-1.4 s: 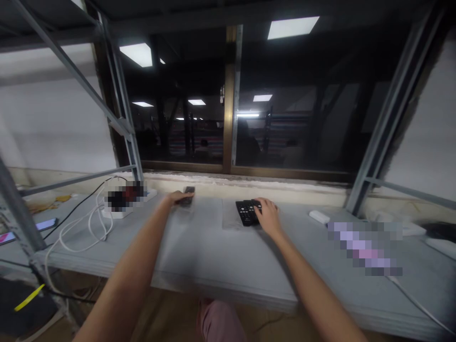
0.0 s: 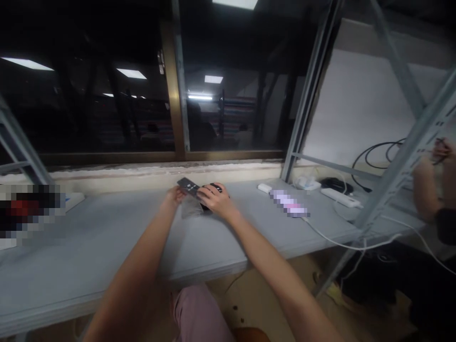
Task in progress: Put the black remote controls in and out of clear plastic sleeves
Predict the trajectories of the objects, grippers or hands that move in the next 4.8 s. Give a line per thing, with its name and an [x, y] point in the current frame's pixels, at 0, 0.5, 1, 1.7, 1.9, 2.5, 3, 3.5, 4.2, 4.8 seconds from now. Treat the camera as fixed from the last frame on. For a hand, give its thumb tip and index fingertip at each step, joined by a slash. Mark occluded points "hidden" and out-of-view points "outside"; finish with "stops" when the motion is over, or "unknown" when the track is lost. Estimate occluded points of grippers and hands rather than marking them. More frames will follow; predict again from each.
black remote control: [192, 189] [233, 175] [232, 190] [223, 192] [220, 190] stops
clear plastic sleeve: [187, 189] [169, 192] [191, 194] [191, 206] stops
left hand: [181, 189]/[184, 185] [153, 192]/[160, 187] [195, 191]/[187, 181] unknown
right hand: [203, 200]/[196, 197] [232, 179]/[230, 173] [232, 191]/[231, 185] [231, 194]/[231, 190] [228, 193]/[231, 189] [227, 193]/[230, 189] stops

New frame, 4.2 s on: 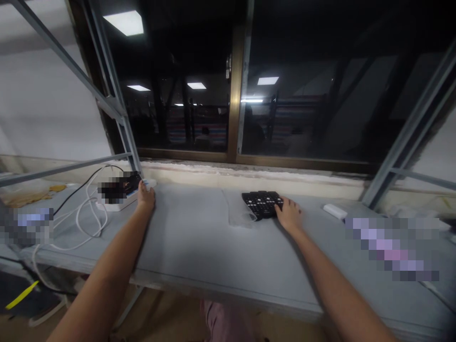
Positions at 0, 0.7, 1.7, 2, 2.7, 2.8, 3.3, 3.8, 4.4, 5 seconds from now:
left hand: [157, 192]/[155, 189] [157, 191]/[151, 190] [159, 194]/[156, 189] [158, 194]/[151, 191] [151, 192]/[155, 185] [137, 181]/[140, 168] [147, 178]/[132, 167] [145, 180]/[133, 172] stops
right hand: [278, 205]/[281, 198] [277, 205]/[280, 198] [276, 205]/[278, 198] [276, 205]/[278, 198] [273, 203]/[273, 195] [267, 203]/[265, 194] [263, 202]/[260, 192] stops

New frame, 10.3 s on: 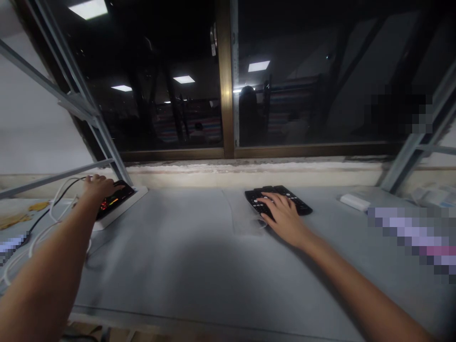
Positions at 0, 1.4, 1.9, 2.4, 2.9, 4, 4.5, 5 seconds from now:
black remote control: [298, 201] [298, 201] [298, 201] [298, 201] [298, 201] [296, 200] [295, 200] [290, 182]
clear plastic sleeve: [245, 214] [245, 214] [245, 214] [245, 214] [252, 198] [222, 189] [214, 194] [215, 193]
left hand: [125, 188]/[110, 192] [131, 185]/[115, 187] [121, 161]/[111, 152] [196, 167]/[199, 166] [234, 183]/[241, 199] [218, 179]/[230, 180] [200, 185]/[217, 183] [204, 184]/[217, 183]
right hand: [265, 211]/[258, 201] [265, 212]/[257, 202] [266, 211]/[259, 202] [252, 220]/[249, 205] [277, 199]/[275, 203] [271, 199]/[273, 192] [297, 204]/[303, 195] [297, 182]/[282, 189]

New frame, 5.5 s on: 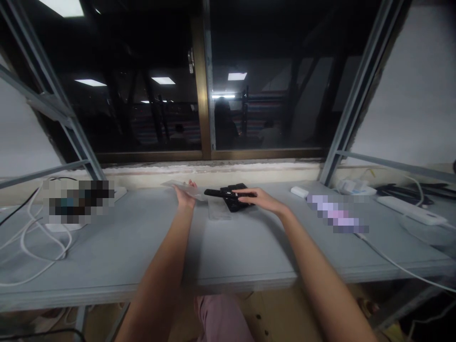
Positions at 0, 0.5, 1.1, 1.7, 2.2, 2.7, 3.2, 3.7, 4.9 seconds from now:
black remote control: [229, 194] [229, 197] [219, 194] [218, 193] [220, 193] [222, 187] [203, 180] [174, 202] [174, 202]
clear plastic sleeve: [185, 190] [183, 190] [195, 189] [203, 185] [215, 192] [224, 191] [205, 187] [172, 206] [172, 206]
clear plastic sleeve: [218, 208] [218, 208] [218, 208] [218, 208] [218, 208] [218, 208] [218, 208] [218, 208] [218, 192]
left hand: [172, 186]/[184, 183] [173, 186]/[185, 180] [193, 176]/[204, 174] [212, 179]/[214, 175] [206, 175]/[219, 174] [223, 180]/[233, 183] [211, 183]/[209, 183] [171, 202]/[165, 199] [216, 184]/[229, 191]
right hand: [239, 198]/[232, 191] [237, 203]/[231, 197] [226, 204]/[222, 191] [224, 215]/[224, 182] [225, 211]/[218, 192] [230, 197]/[228, 193] [221, 207]/[223, 182] [225, 211]/[217, 212] [230, 199]/[225, 200]

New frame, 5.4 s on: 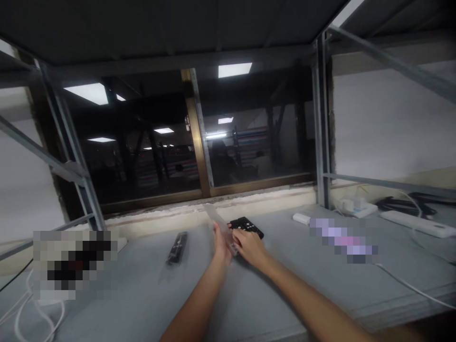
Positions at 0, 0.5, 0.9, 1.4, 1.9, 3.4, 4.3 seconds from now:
black remote control: [253, 227] [253, 227] [250, 228] [254, 215] [232, 229] [224, 232] [230, 228]
clear plastic sleeve: [222, 228] [213, 229] [206, 231] [209, 232] [189, 228] [218, 226] [229, 229]
left hand: [216, 219]/[232, 226] [208, 216]/[221, 218] [199, 222]/[211, 221] [200, 221]/[210, 218] [184, 224]/[193, 221] [218, 218]/[226, 218] [234, 223]/[240, 227]
right hand: [238, 241]/[234, 243] [231, 242]/[231, 232] [258, 236]/[257, 228] [257, 217]/[252, 224] [244, 234]/[236, 225] [229, 249]/[223, 230] [237, 231]/[238, 223]

